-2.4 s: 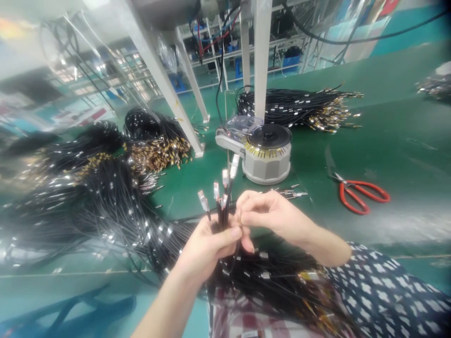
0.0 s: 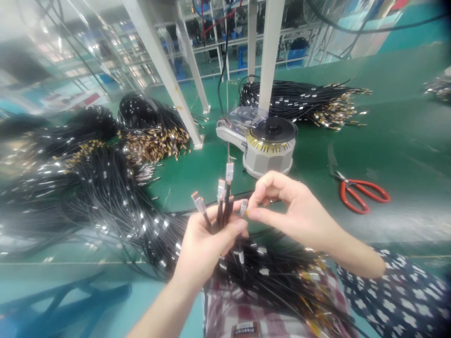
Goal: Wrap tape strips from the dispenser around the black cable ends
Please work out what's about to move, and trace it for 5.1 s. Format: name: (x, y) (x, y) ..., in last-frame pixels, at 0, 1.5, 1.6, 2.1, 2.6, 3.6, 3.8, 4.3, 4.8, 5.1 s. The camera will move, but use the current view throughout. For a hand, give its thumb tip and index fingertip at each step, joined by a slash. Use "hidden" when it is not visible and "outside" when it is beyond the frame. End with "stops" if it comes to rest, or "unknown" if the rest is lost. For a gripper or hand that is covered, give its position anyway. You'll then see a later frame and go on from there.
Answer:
bunch of black cables with connectors: (222, 218) (223, 219) (223, 219) (217, 219) (221, 224) (229, 226) (230, 225) (221, 212) (230, 219) (229, 218)
yellow tape strip: (246, 213) (248, 222) (248, 222) (251, 218) (248, 224) (252, 218) (252, 218) (264, 216) (254, 215) (254, 224)
left hand: (246, 220)/(245, 203) (248, 220)/(246, 217) (248, 221)/(244, 220) (240, 217)/(239, 217) (246, 221)/(244, 227) (248, 220)/(248, 222) (248, 222)/(247, 223) (240, 208)/(240, 211) (247, 216)/(247, 223) (255, 222)/(246, 226)
right hand: (248, 212)/(259, 204) (255, 219)/(255, 220) (256, 220)/(256, 222) (256, 217)/(260, 216) (256, 225)/(262, 224) (256, 219)/(267, 220) (254, 217)/(263, 220) (268, 211)/(274, 215) (259, 213)/(270, 216) (256, 217)/(267, 221)

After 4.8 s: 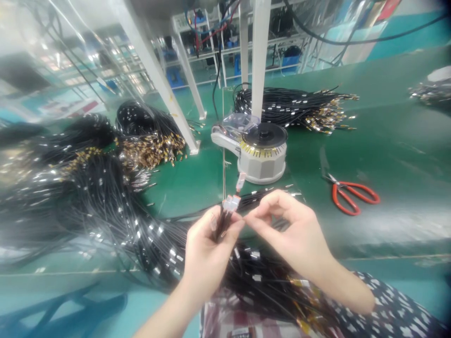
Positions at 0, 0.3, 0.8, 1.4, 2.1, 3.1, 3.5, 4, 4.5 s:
bunch of black cables with connectors: (222, 224) (221, 223) (203, 215) (215, 218) (201, 211) (201, 215) (197, 213) (195, 219) (205, 225)
yellow tape strip: (245, 220) (245, 229) (253, 219) (243, 217) (241, 198) (229, 211) (225, 209) (234, 211) (233, 216)
left hand: (239, 221)/(238, 227) (246, 227)/(238, 231) (233, 227)/(224, 234) (239, 219)/(234, 219) (230, 211)/(225, 218) (228, 210)/(226, 213) (225, 208)/(224, 215) (222, 214)/(220, 209) (233, 219)/(229, 211)
right hand: (249, 218)/(261, 220) (247, 222)/(257, 225) (251, 215)/(264, 214) (251, 212)/(253, 210) (255, 200)/(252, 194) (253, 203)/(250, 197) (234, 213)/(232, 207) (233, 213)/(239, 221) (232, 215)/(235, 225)

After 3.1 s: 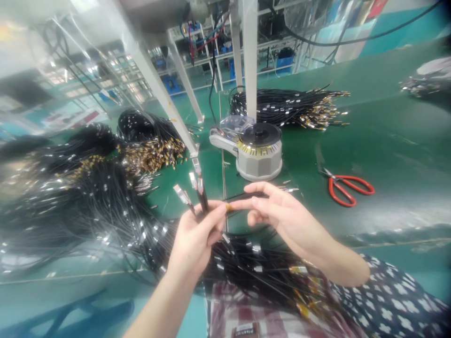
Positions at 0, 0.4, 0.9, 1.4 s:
bunch of black cables with connectors: (202, 211) (199, 209) (197, 215) (206, 220)
right hand: (251, 198)/(248, 192) (234, 208)/(232, 203) (232, 208)/(238, 215) (232, 209)/(235, 218)

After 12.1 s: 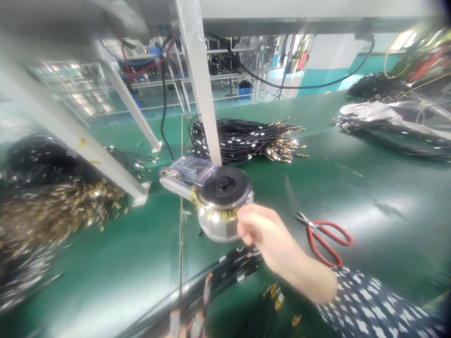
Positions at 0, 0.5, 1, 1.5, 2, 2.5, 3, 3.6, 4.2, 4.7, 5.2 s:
yellow tape strip: (237, 213) (240, 223) (234, 311) outside outside outside outside outside outside outside outside
right hand: (236, 215)/(241, 224) (242, 227)/(245, 231) (236, 327)/(241, 323) outside outside outside outside outside outside outside outside

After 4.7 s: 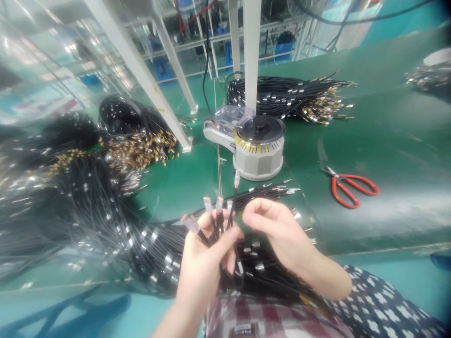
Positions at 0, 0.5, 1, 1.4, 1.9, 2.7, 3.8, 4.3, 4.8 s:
bunch of black cables with connectors: (218, 232) (219, 231) (220, 231) (220, 232) (214, 222) (213, 225) (214, 225) (212, 225) (219, 221)
yellow tape strip: (241, 217) (238, 216) (238, 217) (239, 215) (237, 221) (231, 224) (230, 225) (227, 225) (249, 222)
left hand: (240, 223)/(232, 216) (243, 226)/(235, 208) (246, 225)/(241, 209) (246, 227)/(242, 212) (234, 216)/(236, 218) (235, 229)/(232, 228) (236, 228)/(234, 231) (235, 228)/(230, 243) (239, 225)/(243, 229)
right hand: (242, 216)/(247, 221) (239, 214)/(248, 223) (240, 217)/(248, 224) (239, 215)/(248, 223) (238, 222)/(244, 228) (232, 224)/(234, 235) (233, 223)/(238, 233) (226, 226)/(233, 224) (244, 194)/(240, 200)

